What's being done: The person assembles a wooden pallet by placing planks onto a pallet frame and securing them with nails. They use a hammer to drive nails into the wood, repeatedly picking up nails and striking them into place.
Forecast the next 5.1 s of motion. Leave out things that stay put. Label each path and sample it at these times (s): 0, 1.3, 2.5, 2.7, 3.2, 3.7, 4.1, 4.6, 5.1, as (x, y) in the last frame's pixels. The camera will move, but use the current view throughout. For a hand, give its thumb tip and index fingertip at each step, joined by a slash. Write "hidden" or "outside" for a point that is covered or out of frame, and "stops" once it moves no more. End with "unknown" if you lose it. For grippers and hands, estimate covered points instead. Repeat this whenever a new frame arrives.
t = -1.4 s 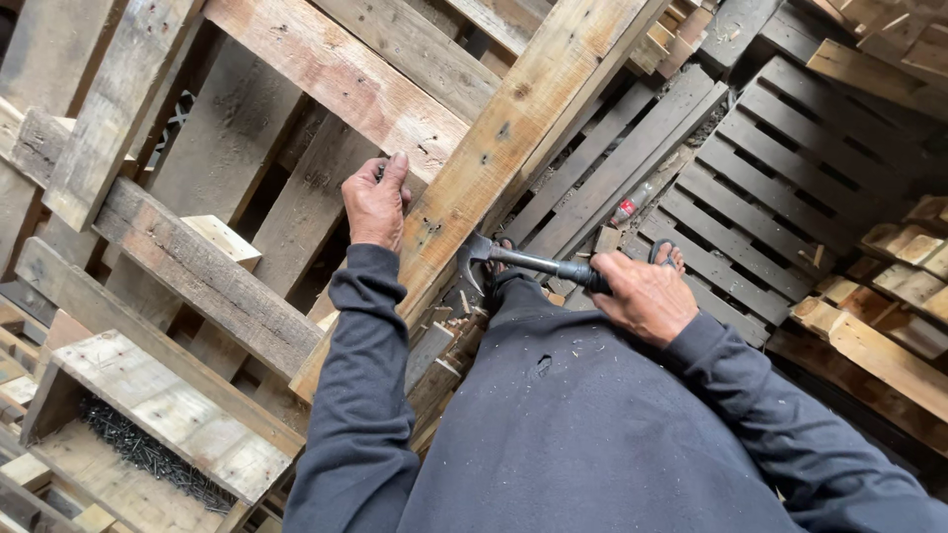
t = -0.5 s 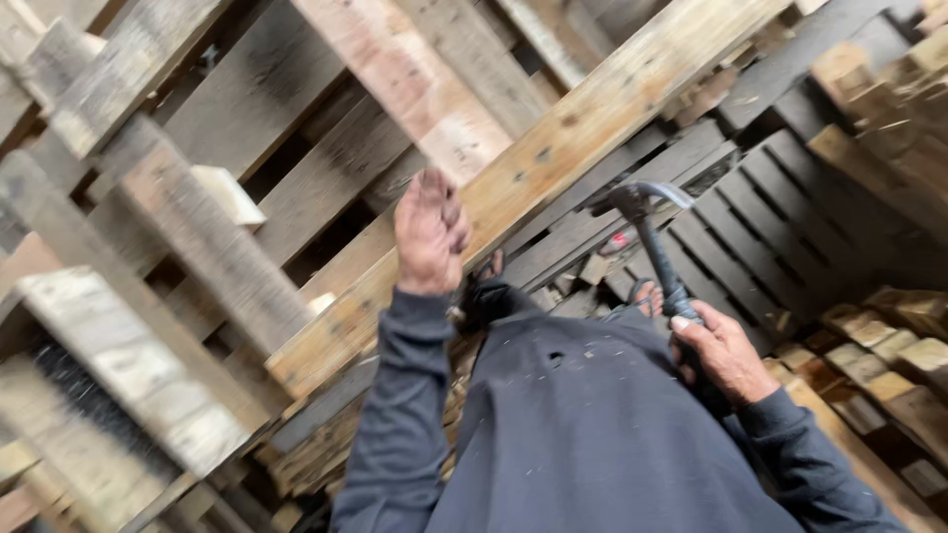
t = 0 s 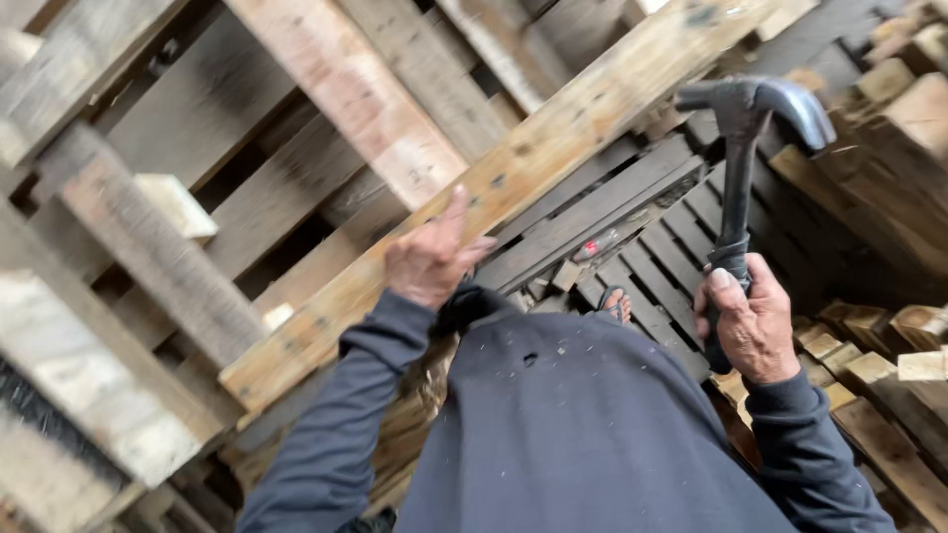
claw hammer with black grip: (735, 207) (562, 73) (573, 160) (564, 267) (555, 268) (553, 264) (571, 272) (598, 271) (646, 319)
handful of nails: hidden (470, 218) (420, 211) (415, 212) (400, 215) (440, 222) (459, 200) (478, 205) (483, 208)
left hand: (494, 247)/(456, 185) (483, 228)/(464, 181) (435, 204)/(423, 200) (426, 202)/(422, 200) (399, 194)/(405, 205) (432, 191)/(449, 195) (479, 195)/(472, 190) (486, 209)/(486, 197) (488, 210)/(490, 199)
right hand: (712, 274)/(710, 276) (576, 60)/(617, 99) (584, 244)/(596, 245) (579, 336)/(586, 310) (567, 332)/(578, 316) (562, 331)/(568, 325) (567, 340)/(569, 332) (589, 344)/(584, 342) (607, 384)/(594, 362)

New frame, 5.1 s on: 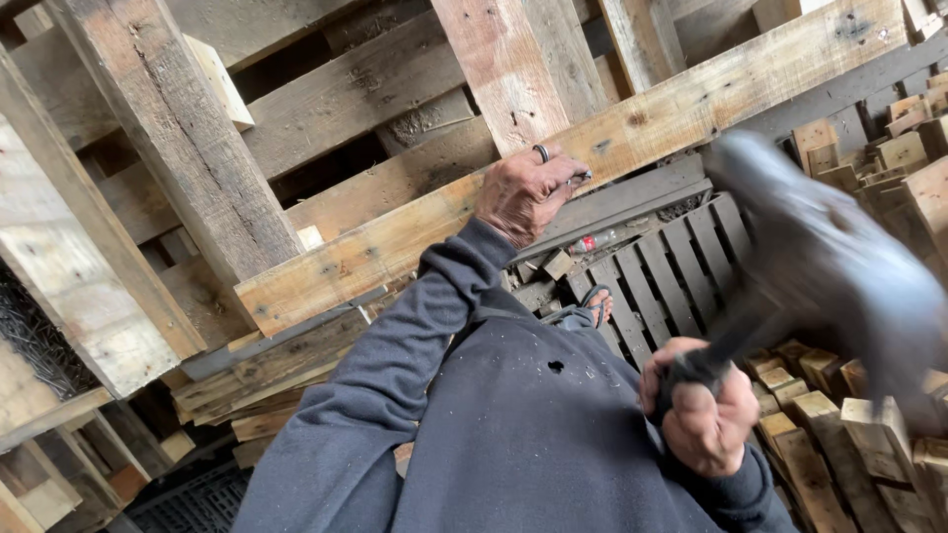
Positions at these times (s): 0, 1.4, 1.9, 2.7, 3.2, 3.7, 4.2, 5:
claw hammer with black grip: (741, 326) (572, 307) (648, 263) outside (930, 304) (671, 227) (625, 230) (658, 196)
handful of nails: (575, 178) (498, 127) (487, 106) (471, 100) (469, 99) (473, 85) hidden hidden
left hand: (580, 181)/(584, 171) (515, 119)/(516, 105) (500, 99)/(505, 104) (481, 92)/(489, 90) (482, 93)/(489, 92) (484, 68)/(488, 60) (221, 206)/(215, 200) (311, 130)/(314, 131)
right hand: (687, 381)/(664, 358) (605, 346)/(619, 330) (641, 300)/(632, 319) (889, 318)/(841, 316) (878, 310)/(842, 287) (665, 271)/(655, 286) (626, 268)/(622, 270) (663, 243)/(663, 243)

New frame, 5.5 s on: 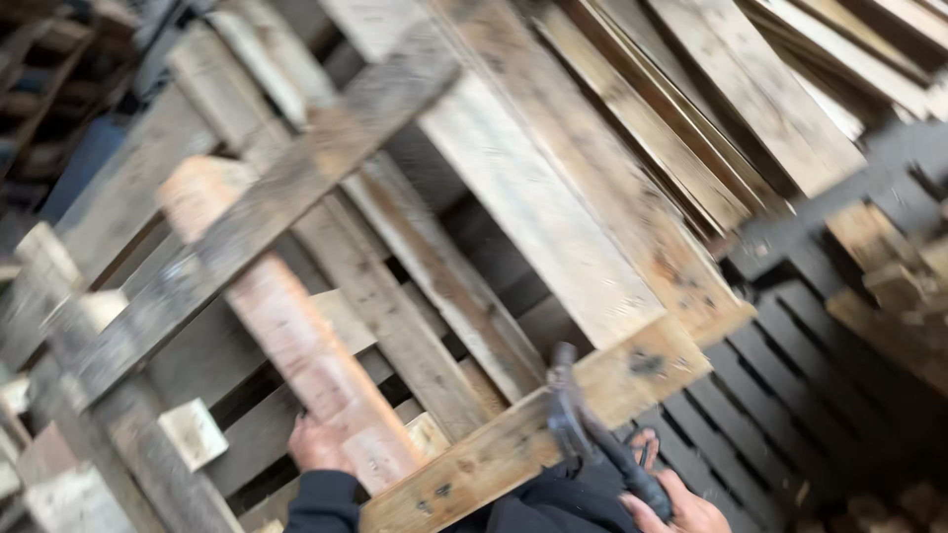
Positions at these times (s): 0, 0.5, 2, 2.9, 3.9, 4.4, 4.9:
claw hammer with black grip: (604, 441) (464, 290) (462, 222) (462, 222) (462, 222) (462, 222) (465, 251)
handful of nails: hidden hidden (247, 171) (346, 63) outside outside (354, 41)
narrow weathered grey plank: (267, 216) (267, 216) (271, 226) (248, 154) (252, 173) (244, 184) (228, 165)
left hand: (309, 409)/(312, 401) (334, 383)/(346, 380) (252, 157)/(266, 166) (342, 22)/(338, 35) outside outside outside
right hand: (621, 494)/(643, 467) (571, 311)/(572, 262) (457, 10)/outside outside outside outside (516, 262)/(490, 207)

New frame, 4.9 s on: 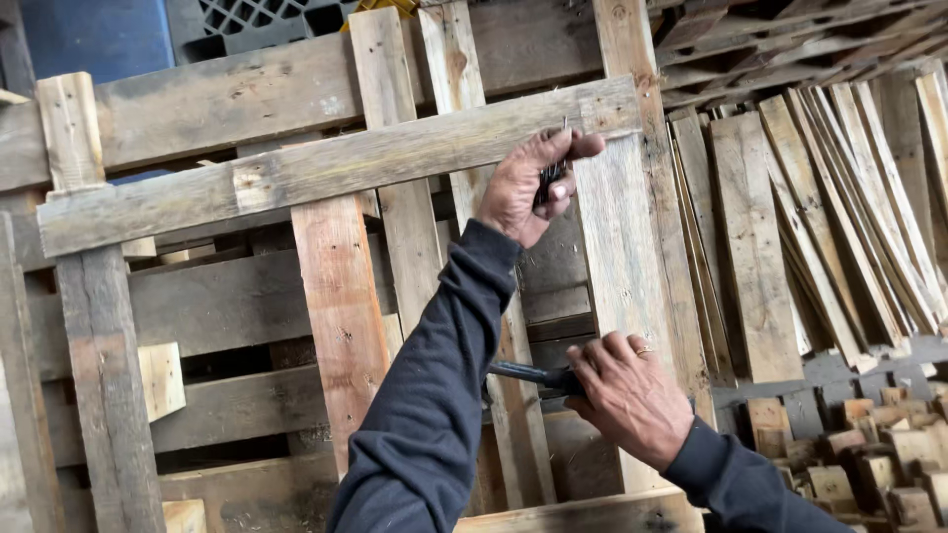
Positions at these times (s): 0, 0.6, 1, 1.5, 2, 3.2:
claw hammer with black grip: (541, 376) (663, 337) (759, 264) (675, 219) (726, 159) (683, 230)
handful of nails: (551, 175) (492, 125) (567, 87) (585, 96) (608, 88) (592, 97)
left hand: (555, 132)/(571, 137) (505, 75)/(508, 99) (594, 83)/(585, 80) (609, 94)/(607, 83) (620, 92)/(619, 85) (600, 86)/(587, 89)
right hand: (573, 403)/(572, 345) (684, 383)/(676, 367) (733, 355)/(734, 326) (679, 285)/(673, 283) (726, 221)/(713, 229) (693, 295)/(679, 304)

